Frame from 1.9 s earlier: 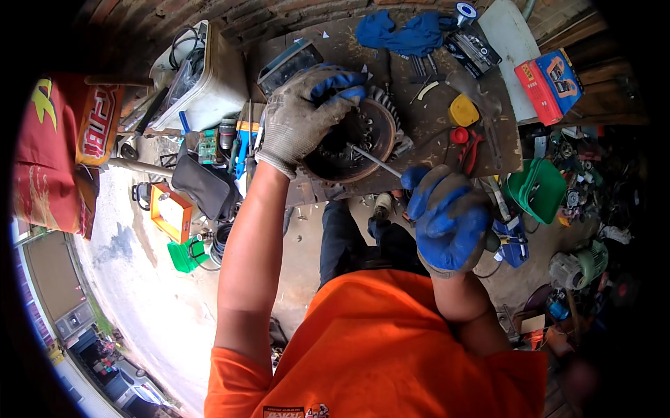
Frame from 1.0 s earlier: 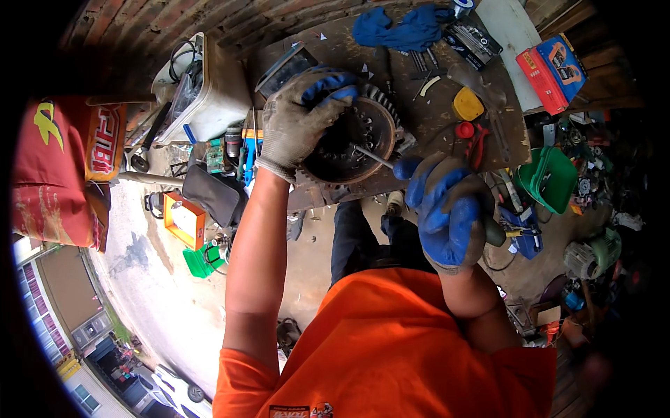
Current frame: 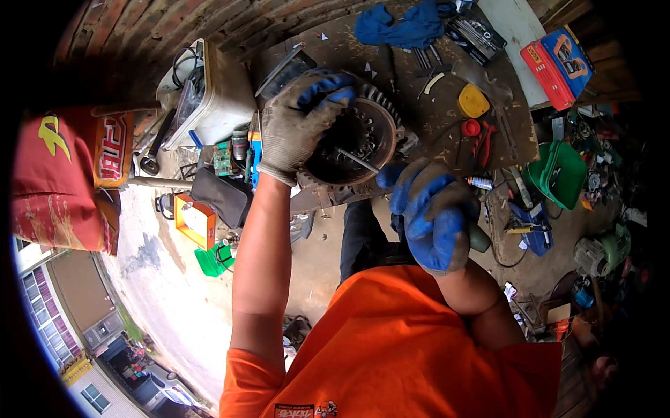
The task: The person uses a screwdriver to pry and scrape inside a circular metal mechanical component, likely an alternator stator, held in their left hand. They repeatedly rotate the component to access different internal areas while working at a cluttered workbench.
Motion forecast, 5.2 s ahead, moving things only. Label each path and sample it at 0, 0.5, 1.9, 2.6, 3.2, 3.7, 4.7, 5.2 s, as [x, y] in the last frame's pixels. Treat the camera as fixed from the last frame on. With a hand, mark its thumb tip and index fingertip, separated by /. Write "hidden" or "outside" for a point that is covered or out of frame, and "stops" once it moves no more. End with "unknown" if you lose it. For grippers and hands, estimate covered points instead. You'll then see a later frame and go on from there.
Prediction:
green-handled screwdriver: [389, 178] [372, 184] [400, 176] [374, 219] [427, 180] [448, 199] [419, 200] [345, 158]
left hand: [344, 102]/[334, 83] [340, 104]/[331, 83] [341, 102]/[332, 84] [341, 108]/[330, 91] [336, 106]/[328, 85] [319, 82]/[325, 73] [320, 88]/[322, 77] [319, 88]/[322, 77]
right hand: [447, 219]/[422, 227] [425, 225]/[402, 214] [463, 201]/[437, 197] [349, 205]/[356, 183] [394, 178]/[393, 160] [444, 201]/[445, 177] [404, 199]/[409, 181] [321, 161]/[330, 142]

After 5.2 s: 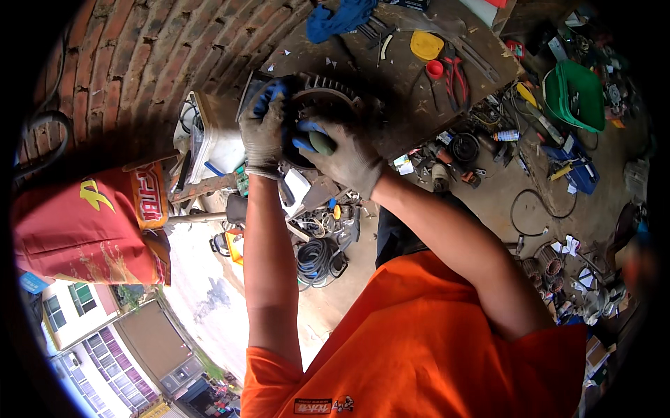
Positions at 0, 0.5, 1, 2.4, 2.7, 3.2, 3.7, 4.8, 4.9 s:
green-handled screwdriver: [317, 140] [380, 137] [383, 136] [384, 134] [340, 187] [340, 145] [299, 158] [347, 164] [346, 166]
finned metal motor housing with stator: [322, 115] [312, 123] [309, 123] [312, 127] [316, 127] [310, 115] [306, 118] [319, 125] [320, 128]
left hand: [278, 94]/[280, 85] [273, 90]/[277, 82] [270, 92]/[274, 80] [271, 94]/[273, 84] [275, 98]/[275, 89] [270, 92]/[271, 83] [264, 91]/[268, 83] [281, 97]/[280, 88] [281, 98]/[280, 89]
right hand: [296, 149]/[299, 131] [365, 142]/[360, 123] [378, 137]/[367, 121] [382, 136]/[371, 121] [327, 180]/[327, 154] [313, 154]/[319, 126] [300, 171]/[299, 138] [344, 188]/[336, 156] [348, 197]/[342, 165]

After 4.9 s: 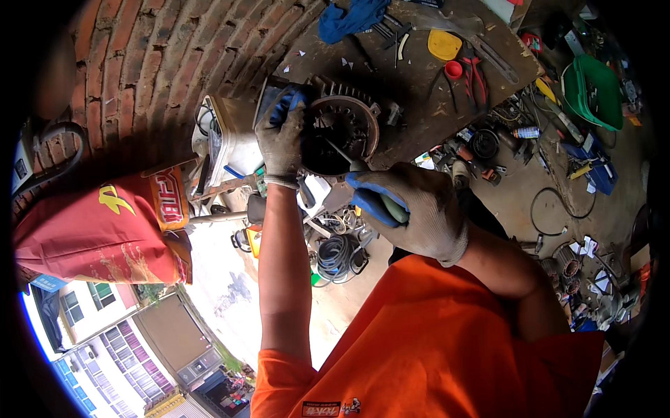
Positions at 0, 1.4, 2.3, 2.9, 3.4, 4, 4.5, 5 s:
green-handled screwdriver: [364, 176] [390, 156] [373, 167] [389, 168] [386, 169] [376, 164] [328, 193] [367, 143]
left hand: [298, 103]/[296, 93] [323, 135]/[276, 96] [323, 130]/[274, 97] [325, 134]/[278, 97] [318, 135]/[275, 97] [310, 131]/[273, 97] [319, 128]/[275, 100] [320, 128]/[277, 96]
right hand: [366, 206]/[360, 175] [414, 169]/[400, 145] [401, 177]/[386, 151] [409, 189]/[402, 159] [403, 190]/[398, 157] [389, 190]/[385, 152] [327, 206]/[330, 161] [352, 159]/[349, 126]

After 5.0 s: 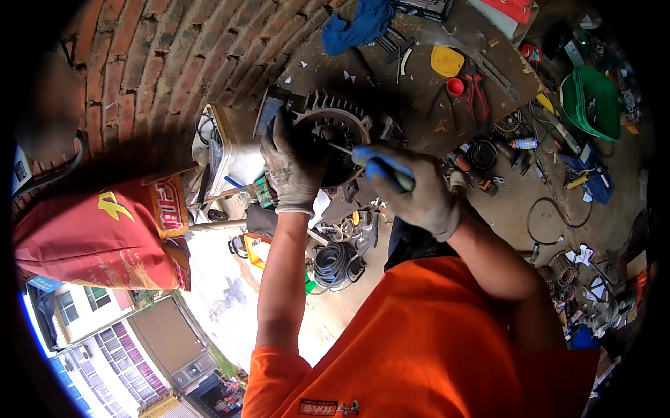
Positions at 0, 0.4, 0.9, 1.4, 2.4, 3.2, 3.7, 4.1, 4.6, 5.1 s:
green-handled screwdriver: [368, 161] [332, 171] [360, 155] [383, 149] [310, 187] [310, 179] [285, 144] [315, 143] [292, 170] [290, 177]
finned metal motor housing with stator: [331, 139] [324, 131] [331, 135] [351, 146] [344, 133] [346, 132] [344, 139] [339, 139] [335, 129] [339, 130]
left hand: [321, 141]/[279, 108] [321, 141]/[274, 110] [320, 140]/[282, 110] [331, 134]/[313, 110] [314, 110]/[304, 93] [329, 113]/[303, 92] [313, 108]/[297, 90] [295, 110]/[300, 94] [298, 107]/[295, 93] [319, 110]/[296, 93]
right hand: [355, 176]/[351, 143] [327, 172]/[328, 158] [347, 162]/[342, 143] [400, 156]/[384, 140] [293, 183]/[345, 186] [287, 165]/[336, 179] [295, 170]/[305, 164] [307, 145]/[316, 151] [270, 162]/[315, 171] [271, 176]/[320, 187]

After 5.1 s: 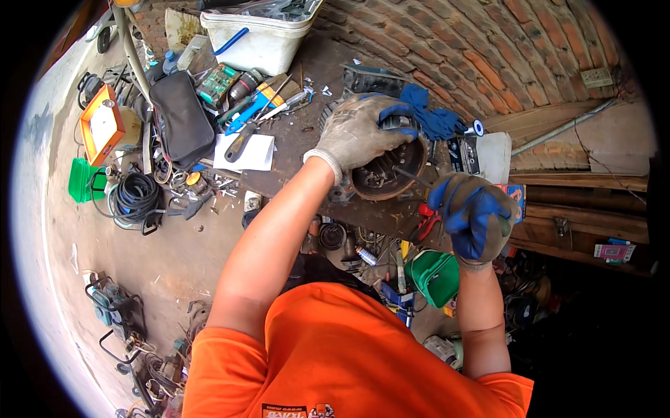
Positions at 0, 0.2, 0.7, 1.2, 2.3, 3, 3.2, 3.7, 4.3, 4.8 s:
green-handled screwdriver: [434, 188] [430, 189] [421, 190] [425, 164] [411, 199] [418, 180] [410, 207] [402, 165] [410, 185] [445, 0]
left hand: [406, 141]/[401, 107] [405, 141]/[402, 107] [405, 146]/[406, 111] [410, 140]/[407, 110] [410, 127]/[407, 108] [412, 121]/[406, 103] [408, 115]/[403, 98] [403, 105]/[398, 94] [400, 118]/[398, 107] [401, 161]/[406, 136]
right hand: [484, 204]/[458, 227] [482, 203]/[456, 226] [461, 210]/[448, 229] [408, 178]/[415, 180] [440, 263]/[438, 262] [401, 182]/[398, 157] [414, 216]/[415, 185] [392, 172]/[405, 151] [401, 188]/[411, 166] [495, 44]/[465, 26]

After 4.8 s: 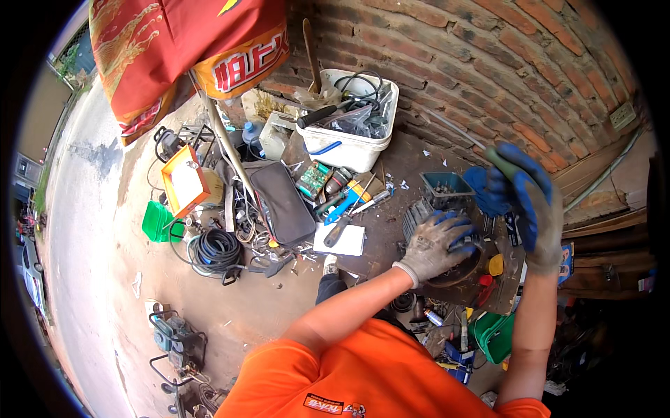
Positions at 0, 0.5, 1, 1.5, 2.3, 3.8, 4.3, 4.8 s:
green-handled screwdriver: [492, 155] [396, 86] [377, 110] [365, 94] [352, 89] hidden hidden [545, 148]
finned metal motor housing with stator: [445, 246] [435, 233] [428, 233] [433, 230] [432, 242] hidden hidden [447, 242]
black-handled hand tool: [317, 116] [317, 116] [317, 116] [317, 116] [310, 96] hidden hidden hidden
left hand: [464, 247]/[469, 227] [460, 250]/[469, 228] [469, 248]/[470, 224] [469, 249]/[474, 227] [471, 274]/[473, 249] [447, 196]/[446, 187] [443, 201]/[445, 187] [459, 238]/[472, 219]
right hand: [526, 174]/[508, 151] [412, 112]/[402, 100] [381, 125]/[391, 111] [381, 107]/[378, 94] [315, 127]/[327, 116] unknown

